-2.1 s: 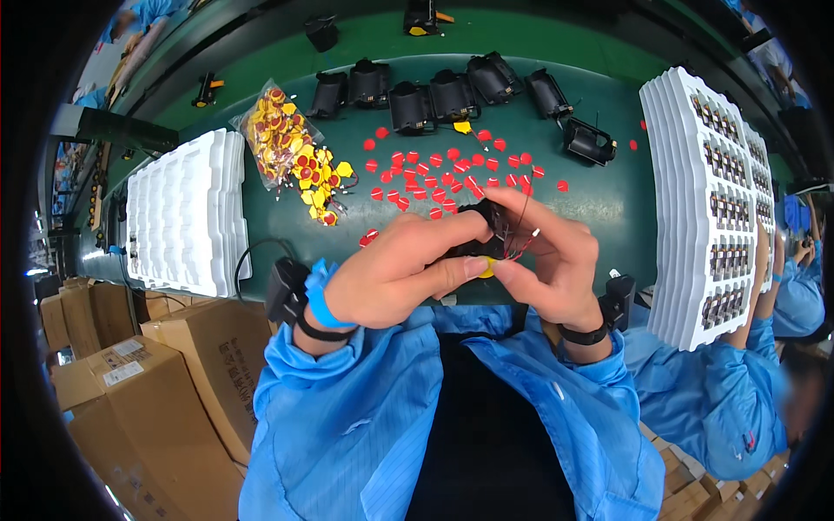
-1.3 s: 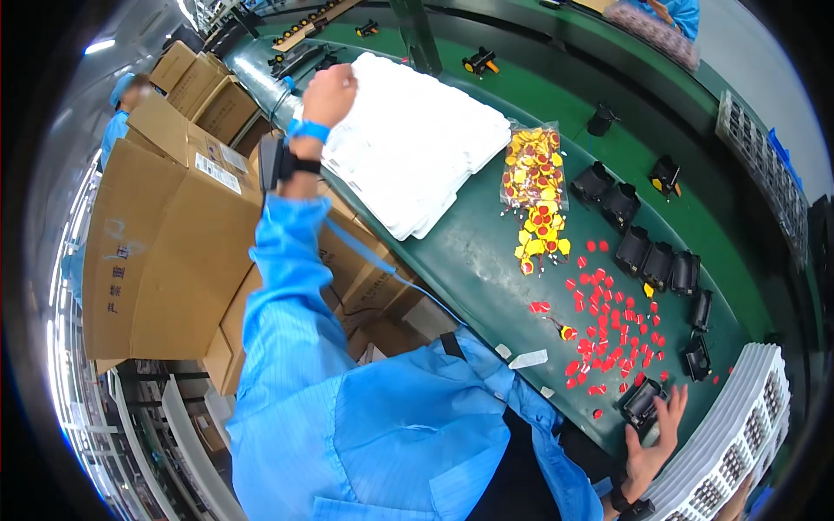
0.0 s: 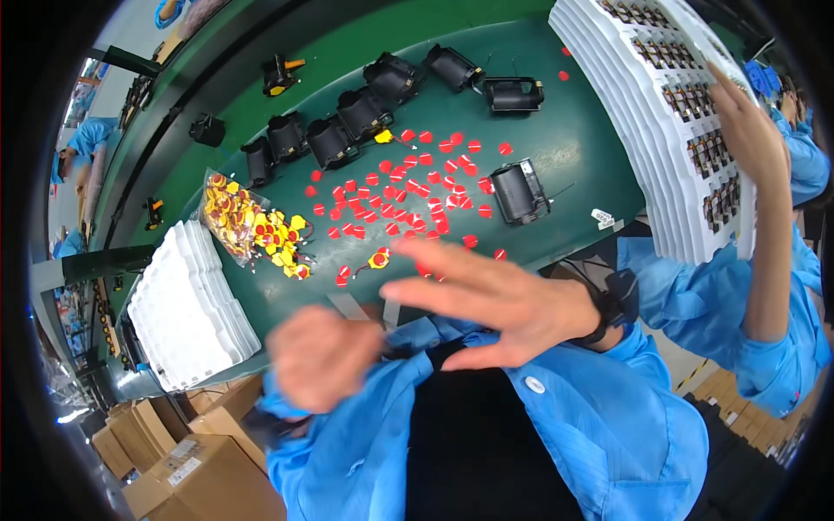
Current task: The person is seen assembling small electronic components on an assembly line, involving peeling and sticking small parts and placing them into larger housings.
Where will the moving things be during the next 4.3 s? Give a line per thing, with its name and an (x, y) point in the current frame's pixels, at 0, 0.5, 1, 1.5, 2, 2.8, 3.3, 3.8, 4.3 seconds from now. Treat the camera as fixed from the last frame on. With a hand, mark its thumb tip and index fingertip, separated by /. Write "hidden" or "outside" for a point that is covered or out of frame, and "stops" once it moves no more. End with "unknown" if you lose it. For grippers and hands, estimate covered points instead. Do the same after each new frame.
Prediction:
black plastic housing: (519, 193) (519, 196) (494, 242) (473, 246) (462, 243) (465, 253) (436, 219) (419, 3) (323, 32)
small printer mechanism: hidden (579, 200) (530, 234) (509, 235) (484, 234) (489, 232) hidden hidden hidden
yellow wired disc: hidden hidden hidden hidden hidden hidden hidden (422, 14) (321, 45)
left hand: (358, 354)/(368, 327) (507, 233)/(502, 154) (482, 276)/(488, 195) (479, 282)/(463, 198) (471, 286)/(446, 200) (464, 252)/(460, 217) (444, 273)/(402, 217) (294, 321)/(290, 320) (286, 266)/(280, 248)
right hand: (453, 346)/(397, 290) (563, 252)/(585, 157) (528, 273)/(516, 204) (514, 292)/(497, 231) (495, 307)/(473, 203) (484, 250)/(489, 237) (458, 197)/(475, 195) outside (434, 125)/(432, 120)

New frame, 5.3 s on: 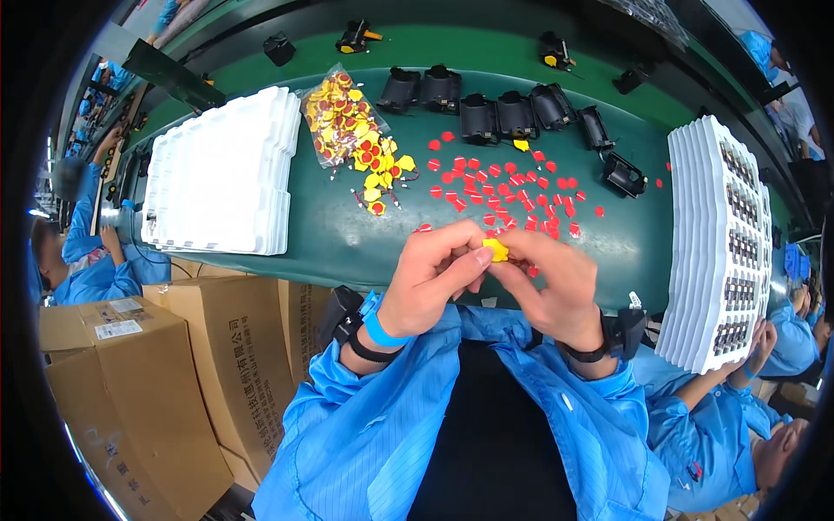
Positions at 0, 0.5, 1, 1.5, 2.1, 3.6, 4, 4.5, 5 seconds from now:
black plastic housing: (279, 49) (279, 49) (279, 49) (279, 52) (280, 56) (532, 235) (557, 226) (591, 252) (581, 249)
small printer mechanism: (144, 220) (144, 220) (144, 220) (144, 220) (144, 220) (144, 220) (144, 220) (172, 203) (220, 179)
yellow wired disc: (495, 250) (531, 259) (617, 234) (622, 257) (576, 244) hidden hidden hidden hidden
left hand: (486, 250)/(482, 264) (517, 275)/(518, 271) (458, 169)/(449, 171) (311, 12)/(285, 32) (291, 70)/(274, 56) (519, 287)/(514, 269) (254, 170)/(244, 167) (155, 215)/(161, 211) (213, 181)/(216, 168)
right hand: (499, 259)/(501, 241) (539, 263)/(526, 272) (625, 239)/(613, 252) (629, 260)/(615, 268) (585, 253)/(577, 255) (538, 286)/(547, 220) (554, 264)/(573, 236) (604, 289)/(615, 254) (608, 287)/(619, 263)

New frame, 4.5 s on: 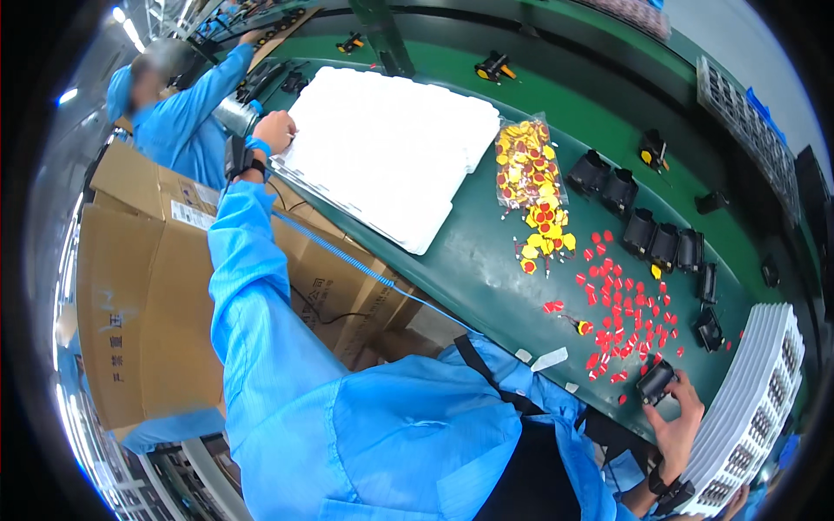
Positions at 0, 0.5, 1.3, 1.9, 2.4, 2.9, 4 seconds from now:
black plastic housing: (655, 382) (658, 379) (654, 382) (656, 387) (650, 385) (655, 382) (642, 393)
small printer mechanism: (352, 150) (458, 176) (677, 407) (661, 400) (651, 394) hidden (652, 396)
left hand: (284, 135)/(292, 135) (407, 159)/(418, 150) (630, 380)/(677, 358) (621, 391)/(671, 364) (619, 393)/(668, 361) (632, 399)/(669, 358) (634, 386)/(653, 367)
right hand: (649, 415)/(672, 391) (660, 416)/(678, 402) (659, 427)/(704, 395) (649, 422)/(680, 393) (639, 417)/(661, 392) (624, 424)/(655, 384) (645, 402)/(653, 399)

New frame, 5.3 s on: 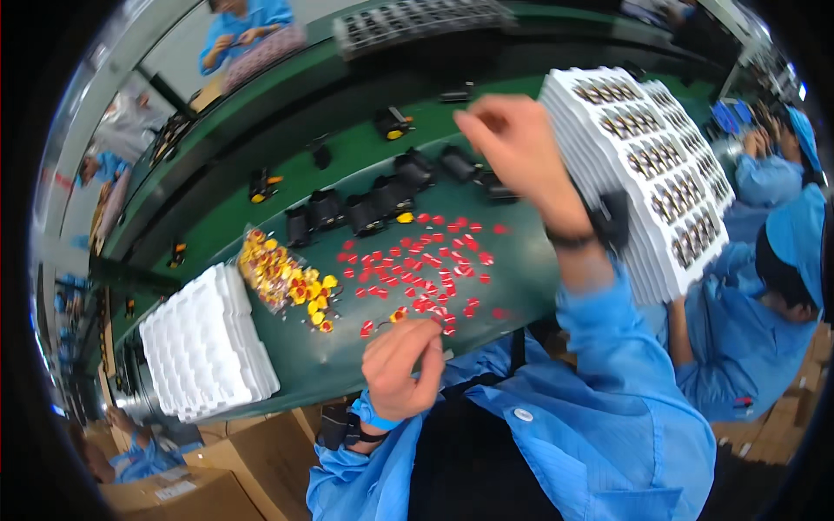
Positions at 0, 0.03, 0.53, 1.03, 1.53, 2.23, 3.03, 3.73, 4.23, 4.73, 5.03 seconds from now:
white tray of mechanisms: (645, 169) (645, 169) (645, 169) (659, 177) (661, 166) (345, 169) (186, 355) stops
left hand: (430, 337)/(435, 330) (446, 336)/(451, 329) (637, 220)/(625, 234) (645, 192)/(628, 209) (628, 142)/(620, 117) (254, 262)/(216, 211) (181, 393)/(194, 400) (244, 355)/(211, 340) (246, 364)/(210, 346) (343, 284)/(328, 288) (335, 284)/(323, 289)
right hand: (466, 128)/(479, 136) (499, 151)/(507, 161) (704, 244)/(701, 265) (721, 254)/(722, 257) (732, 265)/(719, 242) (607, 213)/(603, 176) (219, 322)/(227, 315) (450, 332)/(447, 338) (506, 251)/(502, 256) (462, 256)/(458, 258) (433, 278)/(430, 276)

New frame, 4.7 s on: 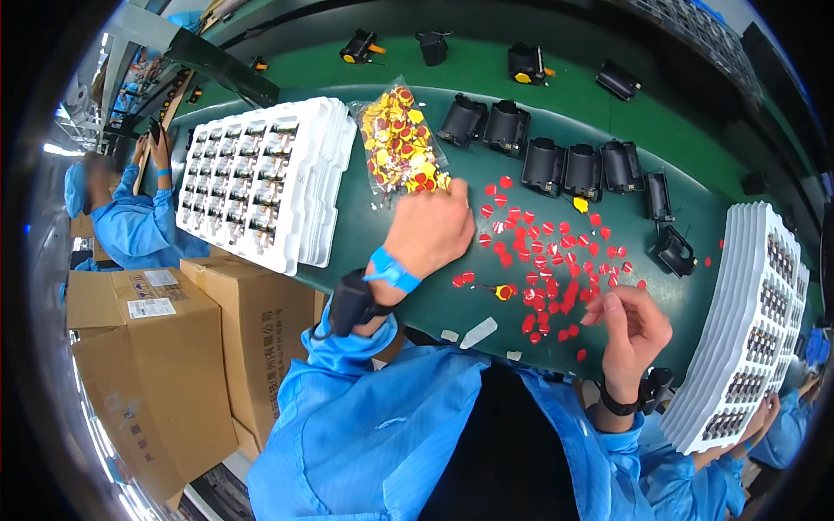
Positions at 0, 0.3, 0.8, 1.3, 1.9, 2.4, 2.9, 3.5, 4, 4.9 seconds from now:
black plastic housing: (433, 48) (433, 48) (433, 48) (433, 48) (433, 48) (477, 102) (583, 277) (588, 310) (583, 331) (615, 311)
yellow wired disc: hidden (462, 212) (531, 284) (561, 299) (651, 325) (616, 309) (569, 300) (569, 337) hidden hidden
left hand: (469, 213)/(451, 206) (464, 210)/(448, 206) (519, 282)/(528, 284) (540, 310)/(544, 307) (516, 117)/(485, 112) (514, 114)/(485, 116) (561, 310)/(564, 281) (557, 360)/(559, 330) (550, 375)/(555, 353) (252, 241)/(256, 220)
right hand: (609, 298)/(605, 296) (574, 300)/(573, 295) (543, 285)/(531, 303) (579, 293)/(567, 316) (664, 326)/(650, 338) (629, 312)/(615, 318) (575, 304)/(584, 304) (571, 341)/(594, 271) (577, 361)/(598, 328) (636, 331)/(649, 302)

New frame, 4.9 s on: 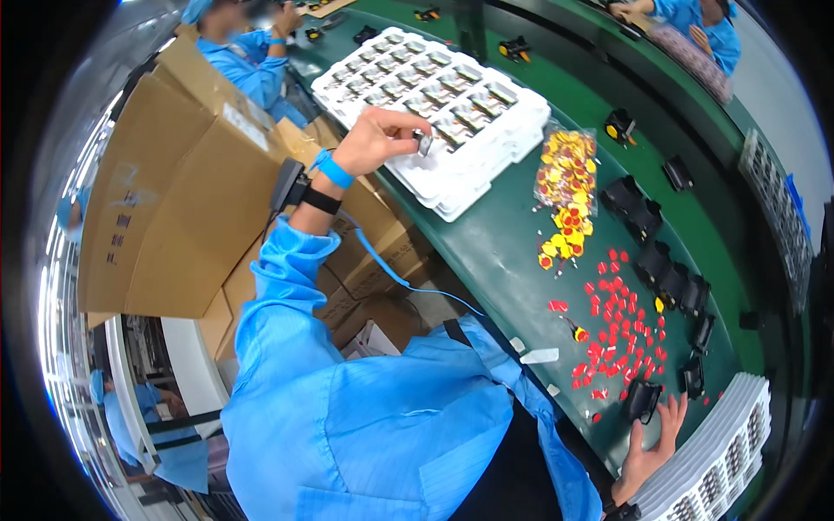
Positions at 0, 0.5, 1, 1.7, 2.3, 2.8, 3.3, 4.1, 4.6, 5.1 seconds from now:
black plastic housing: (641, 400) (641, 400) (642, 408) (642, 416) (642, 402) (643, 400) (635, 410) (628, 406) (624, 402) (750, 315)
small printer mechanism: (424, 142) (577, 403) (656, 461) (652, 428) (650, 420) (655, 416) (639, 422) (645, 412) (638, 406) hidden
left hand: (410, 147)/(427, 134) (549, 414)/(579, 417) (615, 408)/(661, 382) (602, 420)/(662, 392) (609, 418)/(656, 386) (615, 419)/(657, 384) (604, 427)/(651, 390) (622, 407)/(649, 389) (613, 403)/(647, 386) (562, 303)/(579, 290)
right hand: (640, 423)/(661, 406) (543, 429)/(592, 387) (630, 468)/(676, 458) (622, 452)/(663, 419) (621, 442)/(651, 412) (642, 433)/(651, 408) (612, 451)/(630, 426) (630, 414)/(642, 404) (621, 410)/(636, 401) (754, 315)/(754, 328)

